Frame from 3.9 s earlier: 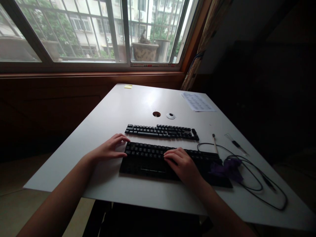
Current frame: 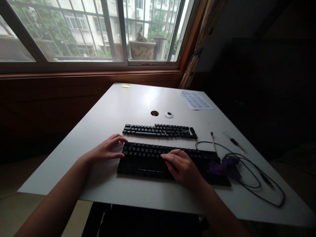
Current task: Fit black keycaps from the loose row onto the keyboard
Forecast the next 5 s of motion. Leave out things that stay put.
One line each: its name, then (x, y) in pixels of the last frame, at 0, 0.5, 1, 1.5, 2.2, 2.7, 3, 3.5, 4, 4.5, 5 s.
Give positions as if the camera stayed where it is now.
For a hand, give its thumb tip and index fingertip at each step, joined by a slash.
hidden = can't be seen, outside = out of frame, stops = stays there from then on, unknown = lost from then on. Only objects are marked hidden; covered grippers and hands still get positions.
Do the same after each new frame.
right hand: (168, 163)/(161, 157) (164, 171)/(161, 160) (161, 178)/(159, 163) (162, 178)/(160, 163) (162, 177)/(161, 163) (162, 176)/(161, 161) (163, 175)/(161, 161) (163, 174)/(160, 161) (165, 164)/(163, 153) (162, 127)/(158, 125) (159, 125)/(155, 124)

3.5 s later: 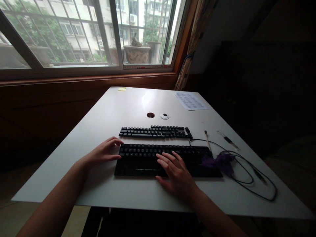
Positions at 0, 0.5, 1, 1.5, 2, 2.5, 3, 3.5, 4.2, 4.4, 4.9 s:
black keycap: (152, 127) (152, 127) (152, 127) (152, 127) (151, 124) (150, 127) (163, 152) (162, 155) (162, 155) (162, 156) (163, 153)
right hand: (159, 175)/(156, 161) (161, 165)/(158, 154) (158, 129)/(154, 126) (154, 127)/(151, 125) (152, 123)/(151, 122) (150, 129)/(150, 127) (164, 153)/(164, 151) (163, 158)/(161, 157) (165, 157)/(161, 155) (165, 158)/(161, 156) (167, 155)/(164, 152)

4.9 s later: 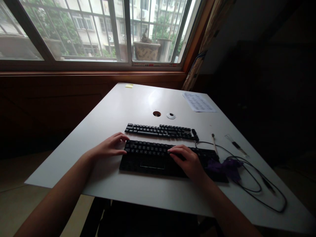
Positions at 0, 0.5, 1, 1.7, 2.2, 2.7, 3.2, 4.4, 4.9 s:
right hand: (172, 155)/(170, 152) (174, 152)/(172, 151) (175, 152)/(173, 151) (174, 153)/(174, 150) (171, 156)/(169, 151) (170, 158)/(165, 156) (170, 157)/(166, 155) (172, 157)/(166, 154) (172, 156)/(169, 153)

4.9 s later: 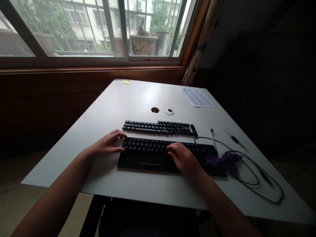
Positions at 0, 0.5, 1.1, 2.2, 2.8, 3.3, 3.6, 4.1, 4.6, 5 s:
right hand: (171, 152)/(167, 149) (169, 153)/(164, 153) (169, 154)/(162, 153) (172, 162)/(166, 156) (172, 162)/(167, 154) (173, 161)/(167, 155) (174, 161)/(169, 153) (173, 162)/(169, 155) (177, 150)/(172, 143) (167, 125)/(162, 120)

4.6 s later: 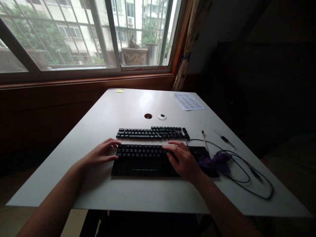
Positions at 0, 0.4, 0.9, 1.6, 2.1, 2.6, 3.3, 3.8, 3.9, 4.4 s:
black keycap: (152, 128) (152, 128) (152, 128) (150, 126) (149, 125) (146, 128) (154, 151) (155, 150) (154, 151) (151, 152)
left hand: (117, 157)/(121, 145) (117, 157)/(121, 145) (117, 157)/(121, 145) (117, 157)/(122, 145) (117, 157)/(122, 145) (117, 158)/(122, 145) (139, 156)/(150, 151) (142, 155)/(153, 148) (143, 156)/(154, 150) (148, 156)/(149, 155)
right hand: (170, 154)/(164, 148) (160, 131)/(155, 125) (157, 128)/(152, 125) (150, 127)/(148, 125) (150, 127)/(148, 125) (146, 132)/(146, 126) (155, 156)/(157, 144) (155, 156)/(157, 146) (154, 157)/(156, 148) (153, 157)/(152, 150)

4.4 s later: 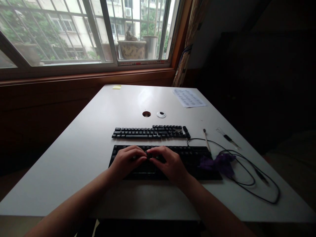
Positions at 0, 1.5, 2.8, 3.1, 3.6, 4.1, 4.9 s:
black keycap: (148, 155) (146, 157) (162, 156) (166, 156) (164, 157) stops
left hand: (146, 159)/(146, 158) (144, 155)/(140, 154) (138, 156)/(141, 152) (137, 159)/(143, 149) stops
right hand: (151, 160)/(149, 152) (151, 163)/(146, 158) (164, 158)/(164, 156) (167, 159)/(167, 157) (166, 159)/(165, 156) stops

